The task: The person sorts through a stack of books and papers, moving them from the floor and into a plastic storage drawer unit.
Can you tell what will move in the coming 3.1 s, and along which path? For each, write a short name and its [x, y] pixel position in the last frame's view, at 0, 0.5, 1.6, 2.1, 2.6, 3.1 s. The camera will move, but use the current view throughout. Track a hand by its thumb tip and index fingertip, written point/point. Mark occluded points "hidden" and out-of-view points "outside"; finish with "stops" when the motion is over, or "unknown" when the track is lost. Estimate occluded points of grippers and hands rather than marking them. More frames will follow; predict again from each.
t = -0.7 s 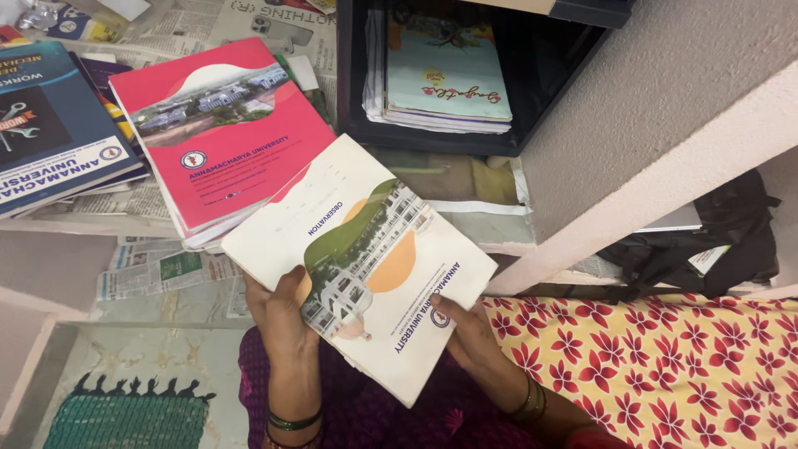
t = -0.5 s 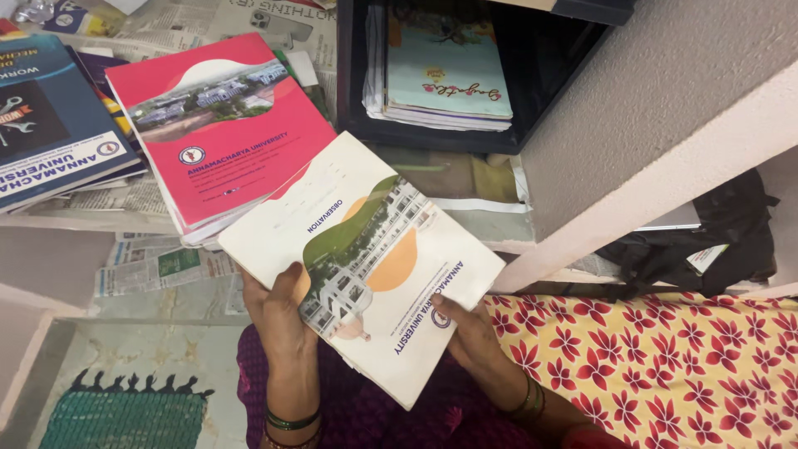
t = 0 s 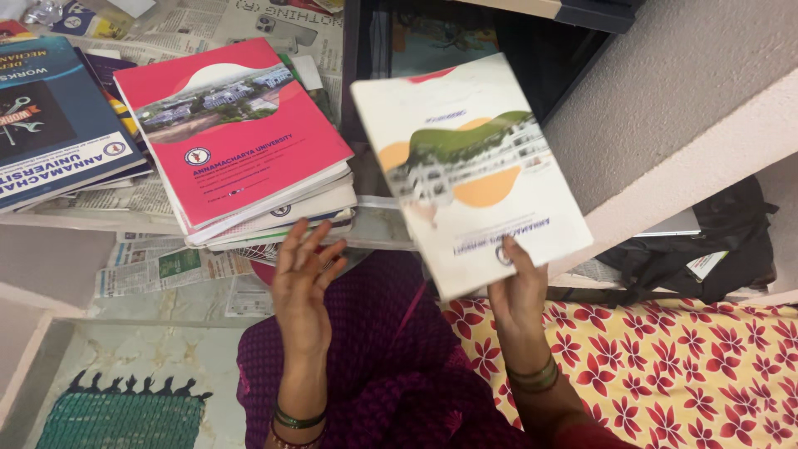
white university observation notebook: [469, 172] [476, 108] [443, 62] [440, 59] stops
left hand: [307, 256]/[299, 223] [379, 256]/[373, 229] [378, 257]/[372, 229] [377, 258]/[371, 229] [338, 244]/[333, 226] [248, 249]/[193, 227]
right hand: [508, 242]/[517, 216] [490, 164]/[504, 140] [427, 156]/[462, 111] [432, 129]/[450, 101] [424, 126]/[445, 91] [362, 164]/[365, 147]

